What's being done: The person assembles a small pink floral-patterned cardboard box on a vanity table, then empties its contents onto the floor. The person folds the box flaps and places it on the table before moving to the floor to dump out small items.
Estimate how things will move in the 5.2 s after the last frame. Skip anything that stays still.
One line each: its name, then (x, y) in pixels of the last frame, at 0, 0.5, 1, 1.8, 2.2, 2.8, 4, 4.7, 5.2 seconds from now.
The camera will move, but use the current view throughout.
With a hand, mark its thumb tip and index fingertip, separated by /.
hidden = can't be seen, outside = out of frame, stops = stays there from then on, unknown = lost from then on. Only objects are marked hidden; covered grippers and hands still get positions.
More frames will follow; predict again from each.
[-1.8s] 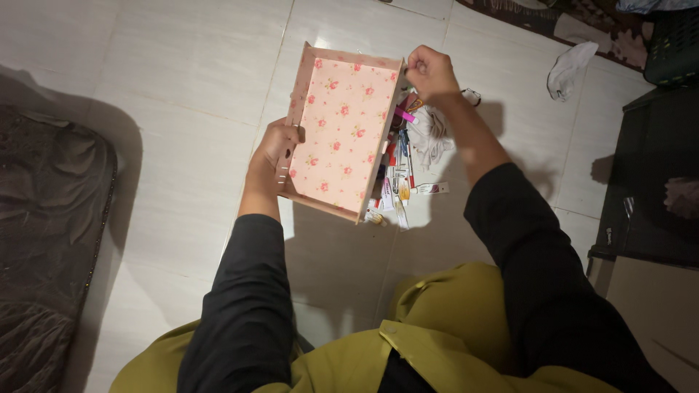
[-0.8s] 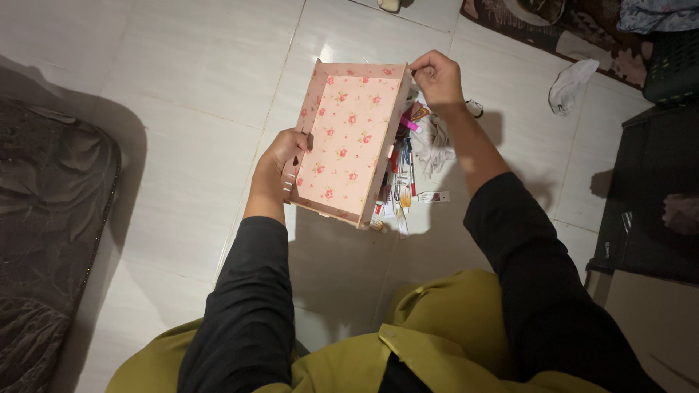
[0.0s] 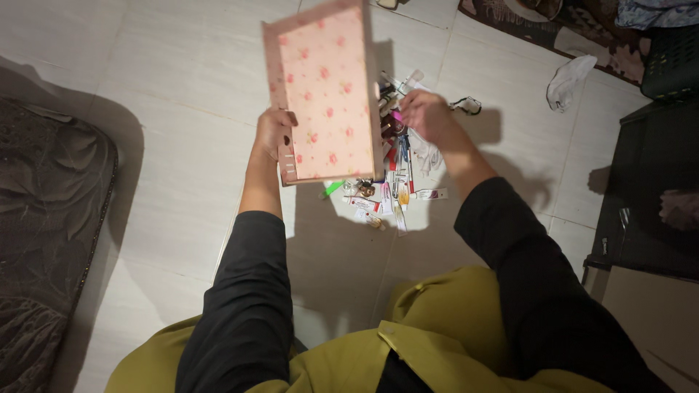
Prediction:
pink floral drawer box: (323, 96) (289, 77) (306, 86) (311, 90) (304, 82) (295, 60) (290, 61) (283, 61) (290, 56)
left hand: (288, 121)/(291, 112) (266, 110)/(265, 101) (273, 110)/(271, 110) (275, 108)/(271, 108) (272, 110)/(273, 105) (287, 99)/(284, 100) (290, 100)/(290, 107) (316, 101)/(311, 103) (320, 98)/(316, 96)
right hand: (411, 103)/(406, 103) (380, 119)/(374, 116) (383, 125)/(382, 122) (386, 133)/(385, 129) (396, 104)/(399, 98) (378, 98)/(374, 92) (386, 112)/(383, 105) (378, 93)/(376, 96) (381, 93)/(378, 96)

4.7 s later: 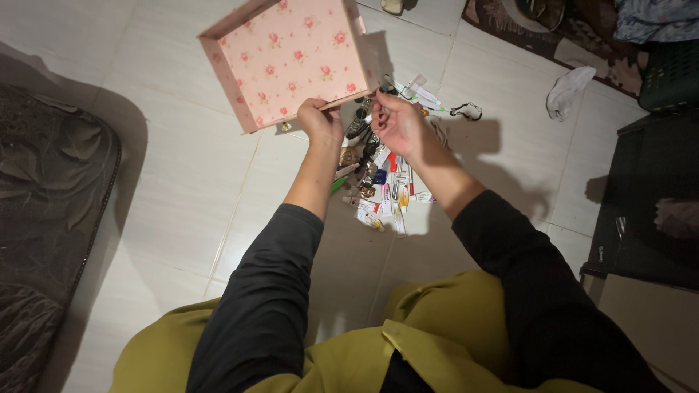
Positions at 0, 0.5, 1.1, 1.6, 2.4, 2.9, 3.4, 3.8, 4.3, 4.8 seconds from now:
pink floral drawer box: (291, 59) (298, 54) (300, 51) (299, 47) (295, 47) (281, 52) (298, 54) (351, 83) (352, 107) (354, 118)
left hand: (321, 100)/(316, 101) (325, 97)/(322, 94) (324, 100)/(321, 94) (323, 93)/(320, 90) (318, 98)/(313, 105) (314, 94)/(310, 97) (285, 98)/(270, 87) (308, 93)/(302, 76) (327, 104)/(333, 79) (369, 132)/(350, 98)
right hand: (383, 93)/(380, 96) (386, 93)/(383, 96) (382, 101)/(385, 102) (385, 88)/(381, 91) (385, 104)/(387, 105) (370, 118)/(370, 119) (486, 52)/(486, 57) (466, 50)/(458, 43) (430, 55)/(426, 48) (427, 85)/(432, 82)

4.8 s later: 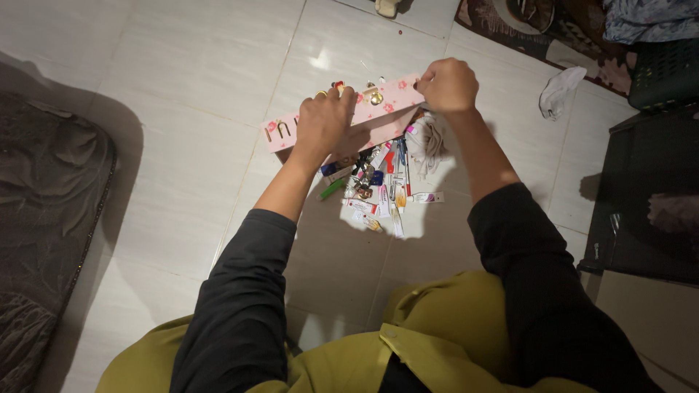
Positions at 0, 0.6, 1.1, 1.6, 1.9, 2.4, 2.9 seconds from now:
left hand: (365, 133)/(345, 100) (364, 132)/(346, 100) (363, 127)/(344, 100) (357, 123)/(348, 97) (362, 126)/(350, 95) (354, 102)/(355, 90) (352, 98)/(343, 96)
right hand: (421, 87)/(425, 83) (423, 80)/(420, 82) (415, 92)/(425, 93) (440, 81)/(437, 89) (414, 90)/(421, 93) (419, 96)/(420, 94) (424, 87)/(424, 91)

